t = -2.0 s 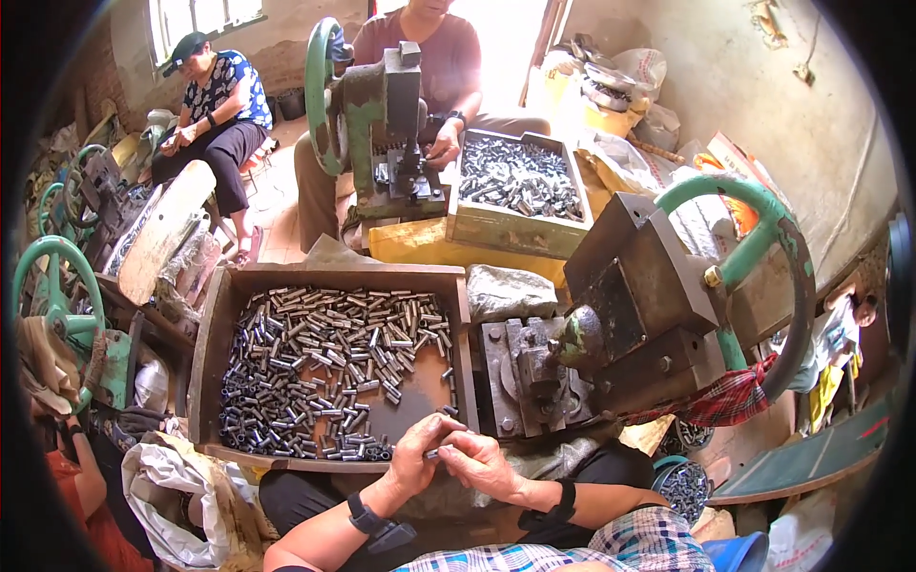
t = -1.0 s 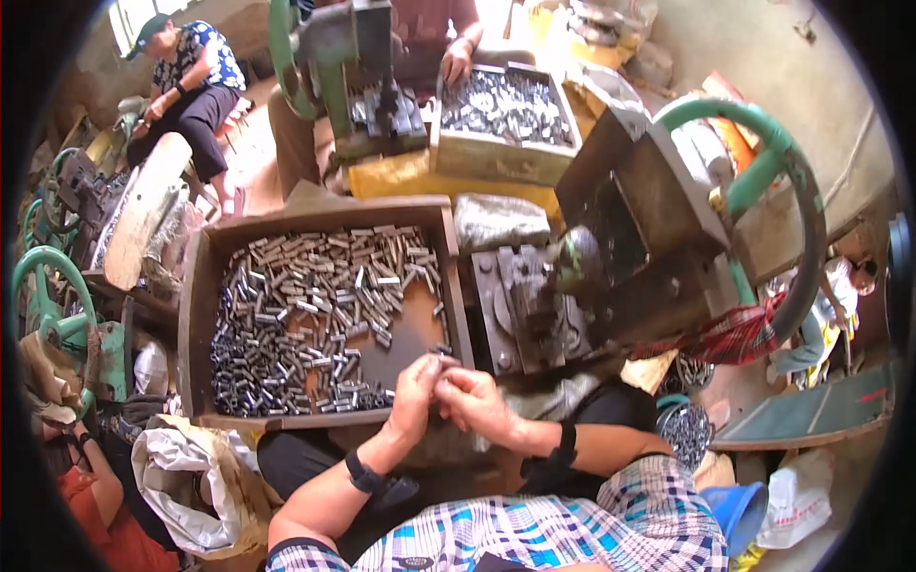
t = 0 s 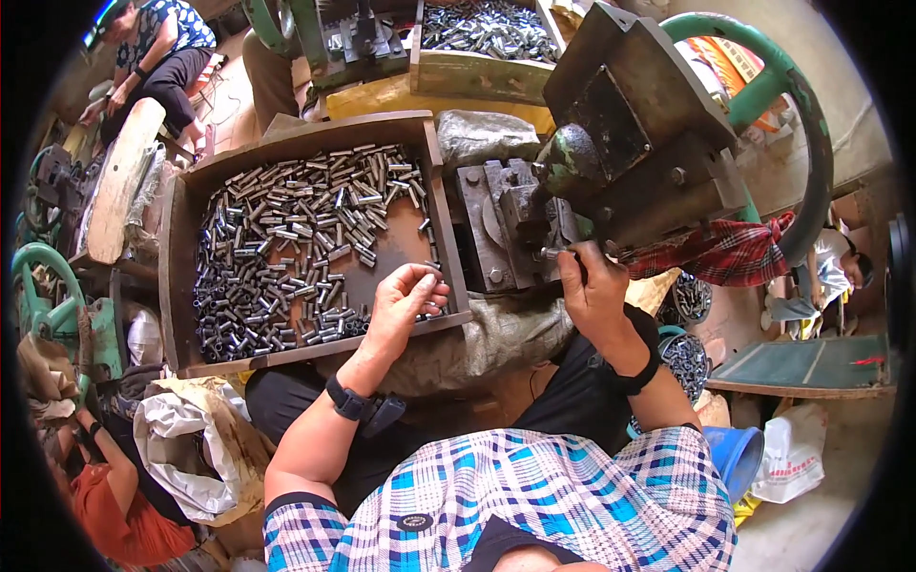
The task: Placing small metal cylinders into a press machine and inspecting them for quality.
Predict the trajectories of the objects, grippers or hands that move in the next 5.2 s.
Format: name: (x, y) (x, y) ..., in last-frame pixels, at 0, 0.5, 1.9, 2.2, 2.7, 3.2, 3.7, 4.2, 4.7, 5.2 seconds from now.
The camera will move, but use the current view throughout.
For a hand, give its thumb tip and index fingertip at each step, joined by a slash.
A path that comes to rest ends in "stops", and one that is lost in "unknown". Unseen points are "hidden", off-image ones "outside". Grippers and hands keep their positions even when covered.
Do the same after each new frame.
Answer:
slim metal cylinder: (554, 253) hidden (460, 288) (467, 300) (563, 266) (477, 308) hidden hidden hidden hidden
left hand: (432, 275)/(439, 276) (438, 281)/(443, 280) (450, 290)/(453, 283) (454, 301)/(458, 295) (462, 300)/(466, 289) (476, 322)/(476, 290) (324, 269)/(331, 259) (341, 288)/(332, 276) (354, 277)/(343, 273) (402, 279)/(402, 277)
right hand: (559, 255)/(568, 260) (523, 266)/(539, 270) (471, 276)/(468, 297) (480, 293)/(475, 309) (563, 271)/(562, 276) (485, 305)/(485, 321) (393, 222)/(398, 224) (401, 262)/(408, 256) (419, 300)/(423, 289) (415, 292)/(414, 297)

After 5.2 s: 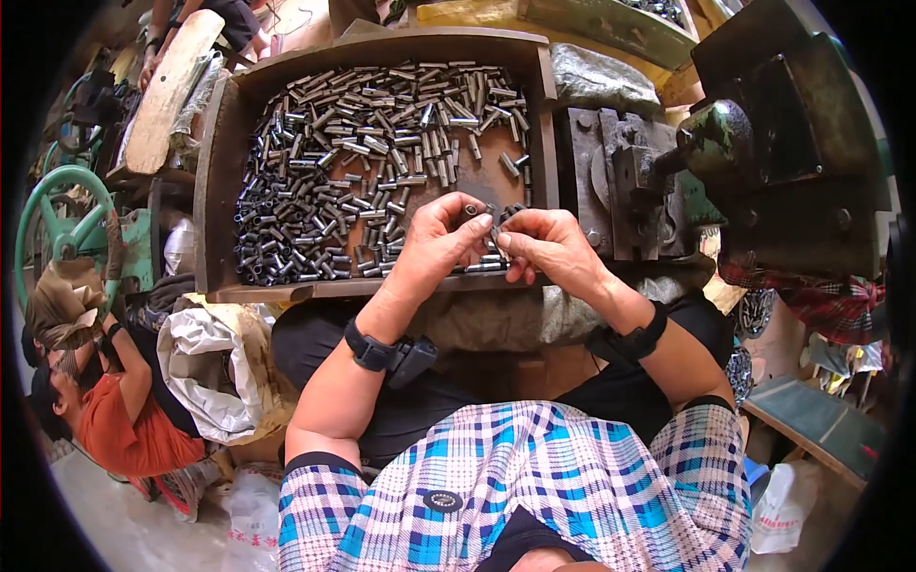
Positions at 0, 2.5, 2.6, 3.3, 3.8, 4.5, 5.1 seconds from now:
small metal sleeve: (471, 212) (505, 227) (505, 228) (501, 227) (502, 226) (511, 231) (512, 235)
small metal pin: (498, 229) (526, 225) (525, 226) (521, 223) (522, 227) (523, 231) hidden
right hand: (504, 239)/(499, 244) (541, 221)/(536, 217) stops

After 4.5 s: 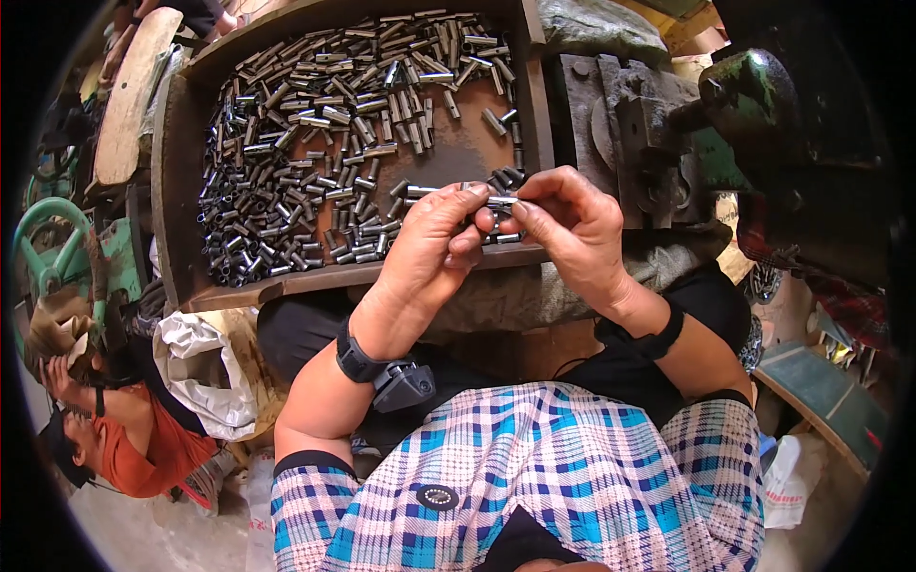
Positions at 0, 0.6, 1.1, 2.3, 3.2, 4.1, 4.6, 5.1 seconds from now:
small metal sleeve: (498, 202) (499, 206) (495, 211) (497, 201) (593, 133) (614, 124) (613, 123) (605, 124)
left hand: (475, 183)/(484, 192) (480, 195)/(491, 195) (478, 207)/(485, 203) (485, 201)/(489, 199) (582, 135)/(576, 129) (608, 121)/(605, 120) (617, 129)/(610, 125) (603, 127)/(603, 114)
right hand: (523, 202)/(523, 193) (535, 188)/(533, 182) (526, 200)/(526, 193) (515, 199)/(518, 222) (854, 300)/(861, 282) unknown

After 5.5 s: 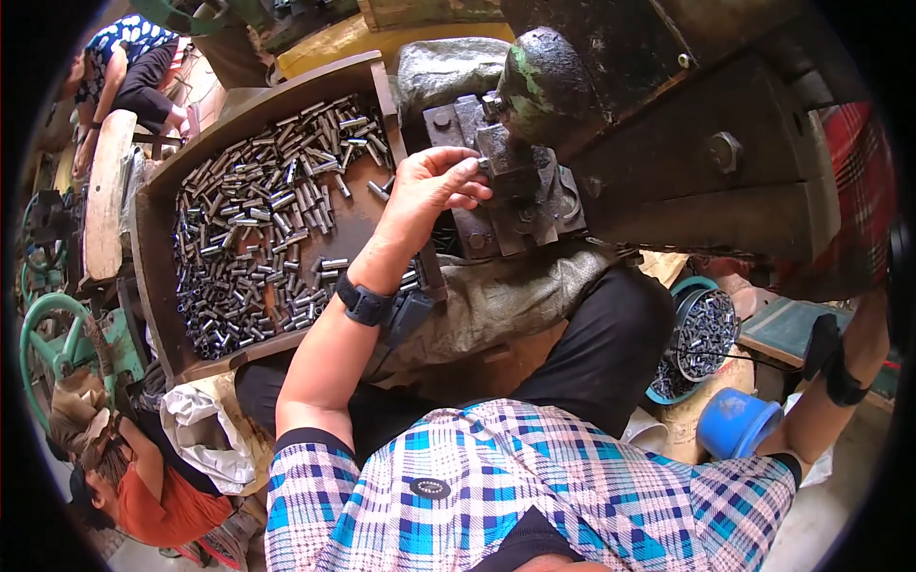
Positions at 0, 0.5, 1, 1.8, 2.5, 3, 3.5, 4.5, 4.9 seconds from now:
green press handwheel with red plaid cloth: (847, 136) (847, 173) hidden hidden (791, 61) stops
left hand: (473, 162)/(479, 158) (479, 165)/(478, 163) (349, 262)/(347, 245) (338, 253)/(341, 247) (390, 247)/(388, 243) (400, 241)/(399, 231) (393, 237)/(402, 229) (390, 239)/(399, 237) (394, 247)/(402, 243)

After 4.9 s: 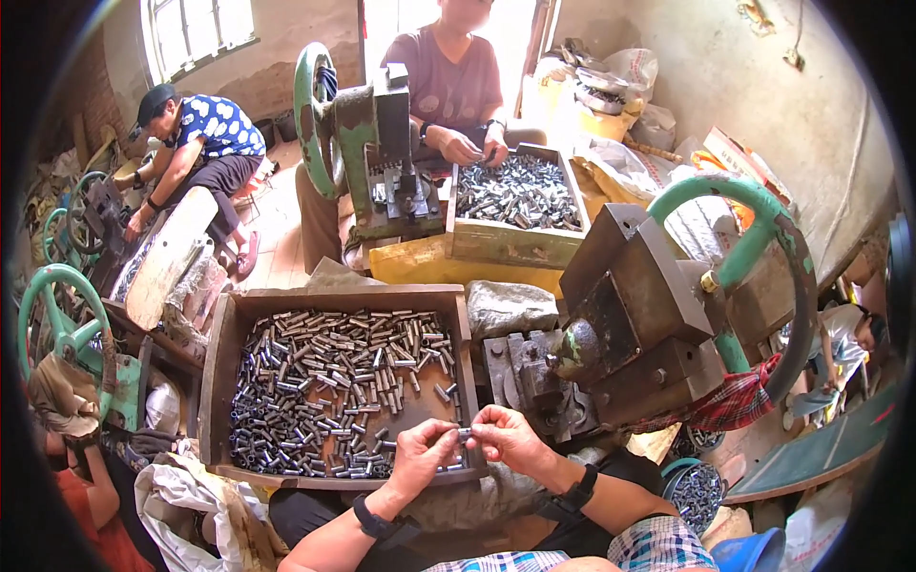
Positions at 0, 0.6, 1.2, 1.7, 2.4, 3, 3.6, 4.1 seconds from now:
small metal cylinder: (465, 433) (463, 438) (447, 447) hidden hidden (435, 338) hidden hidden
left hand: (454, 433)/(457, 431) (453, 435)/(459, 432) (432, 412)/(466, 425) (448, 421)/(475, 432) (418, 416)/(420, 426) (378, 430)/(373, 423) (388, 427)/(380, 421) (420, 435)/(420, 435)
right hand: (478, 424)/(476, 426) (473, 431)/(474, 432) (461, 443)/(459, 455) (459, 452)/(453, 461) (460, 422)/(469, 417) (445, 355)/(442, 347) (441, 391)/(449, 382) (445, 434)/(445, 427)

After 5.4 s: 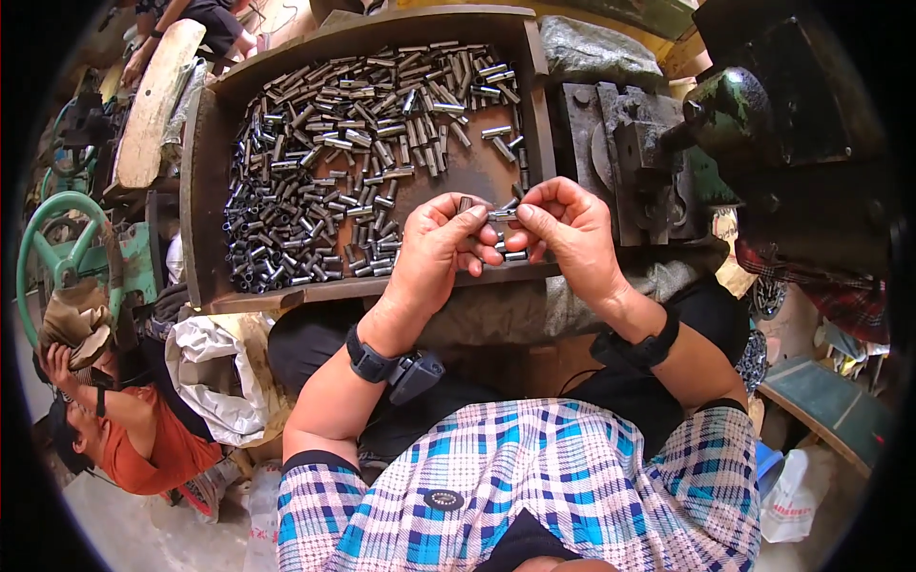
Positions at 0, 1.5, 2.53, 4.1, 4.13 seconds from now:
left hand: (480, 207)/(487, 210) (412, 224)/(402, 213) (465, 205)/(465, 199) (478, 205)/(478, 205) (475, 202)/(475, 202)
right hand: (526, 207)/(526, 206) (503, 202)/(511, 190) (520, 205)/(519, 203) (525, 202)/(531, 198) (534, 197)/(542, 191)

